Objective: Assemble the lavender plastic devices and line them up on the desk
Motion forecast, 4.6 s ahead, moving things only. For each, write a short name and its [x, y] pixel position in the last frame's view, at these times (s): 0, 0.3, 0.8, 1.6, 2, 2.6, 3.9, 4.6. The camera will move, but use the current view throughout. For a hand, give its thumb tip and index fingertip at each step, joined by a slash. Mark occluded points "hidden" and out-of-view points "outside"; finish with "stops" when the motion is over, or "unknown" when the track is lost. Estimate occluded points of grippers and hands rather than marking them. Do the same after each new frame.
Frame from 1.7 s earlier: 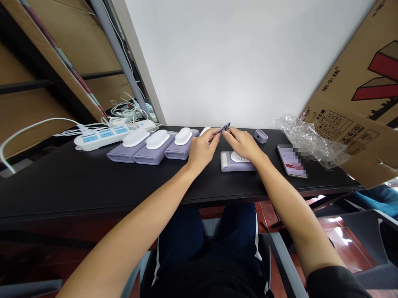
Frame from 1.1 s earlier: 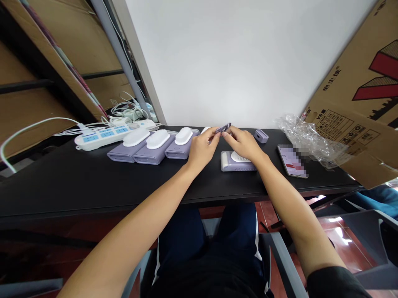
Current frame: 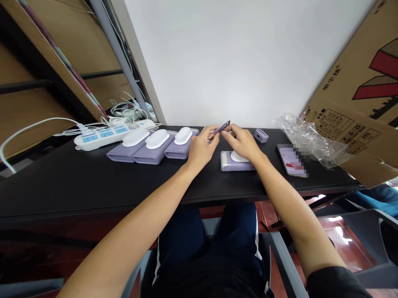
left hand: [218, 135]/[220, 130] [218, 135]/[218, 131] [219, 135]/[218, 131] [218, 136]/[218, 131] [218, 135]/[221, 129] [217, 135]/[221, 129] [222, 133]/[224, 125] [220, 128]/[224, 122]
right hand: [222, 133]/[224, 136] [222, 132]/[223, 137] [222, 132]/[224, 137] [222, 136]/[224, 139] [223, 136]/[224, 139] [222, 135]/[225, 141] [223, 137]/[223, 137] [229, 123]/[228, 130]

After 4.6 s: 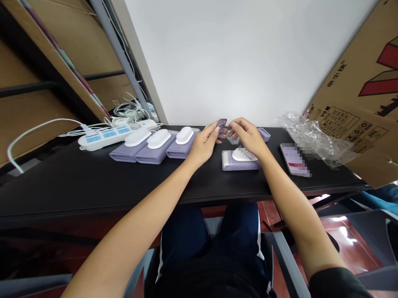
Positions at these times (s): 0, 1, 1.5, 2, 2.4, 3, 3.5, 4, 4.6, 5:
lavender plate with metal spring: [222, 127] [227, 139] [228, 135] [227, 136] [228, 140] [227, 133] [238, 126] [266, 124] [226, 139] [213, 131]
left hand: [221, 127]/[225, 121] [229, 134]/[234, 133] [225, 131]/[230, 130] [229, 137]/[231, 131] [231, 139]/[234, 133] [226, 135]/[229, 132] [224, 135]/[227, 132] [239, 166]/[242, 144] [230, 143]/[231, 130] [214, 134]/[216, 125]
right hand: [230, 122]/[229, 129] [226, 136]/[232, 137] [228, 131]/[234, 134] [227, 133]/[235, 135] [227, 138]/[237, 137] [228, 133]/[233, 137] [242, 118]/[247, 126] [269, 114]/[268, 119] [228, 130]/[232, 143] [240, 129]/[241, 134]

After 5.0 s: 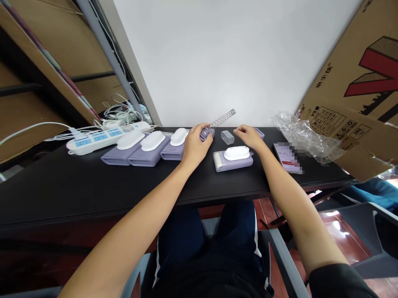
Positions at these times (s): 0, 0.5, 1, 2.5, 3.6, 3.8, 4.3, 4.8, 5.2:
lavender plate with metal spring: [208, 132] [204, 131] [201, 126] [198, 119] [196, 126] [199, 128] [202, 129] [199, 125] [221, 113]
small hollow lavender shell: [259, 133] [249, 122] [235, 122] [234, 123] [232, 122] [229, 122] [228, 123] [239, 121] [257, 114]
left hand: [209, 135]/[210, 126] [203, 135]/[207, 127] [197, 133]/[202, 124] [196, 120]/[190, 121] [210, 125]/[206, 128] [213, 127]/[209, 129] [214, 129]/[210, 130] [209, 122]/[207, 126] [221, 136]/[220, 132]
right hand: [234, 129]/[236, 134] [249, 127]/[251, 126] [238, 122]/[237, 123] [235, 127]/[236, 114] [231, 131]/[231, 113] [229, 130]/[230, 112] [227, 132]/[228, 114] [236, 121]/[237, 114] [256, 111]/[254, 114]

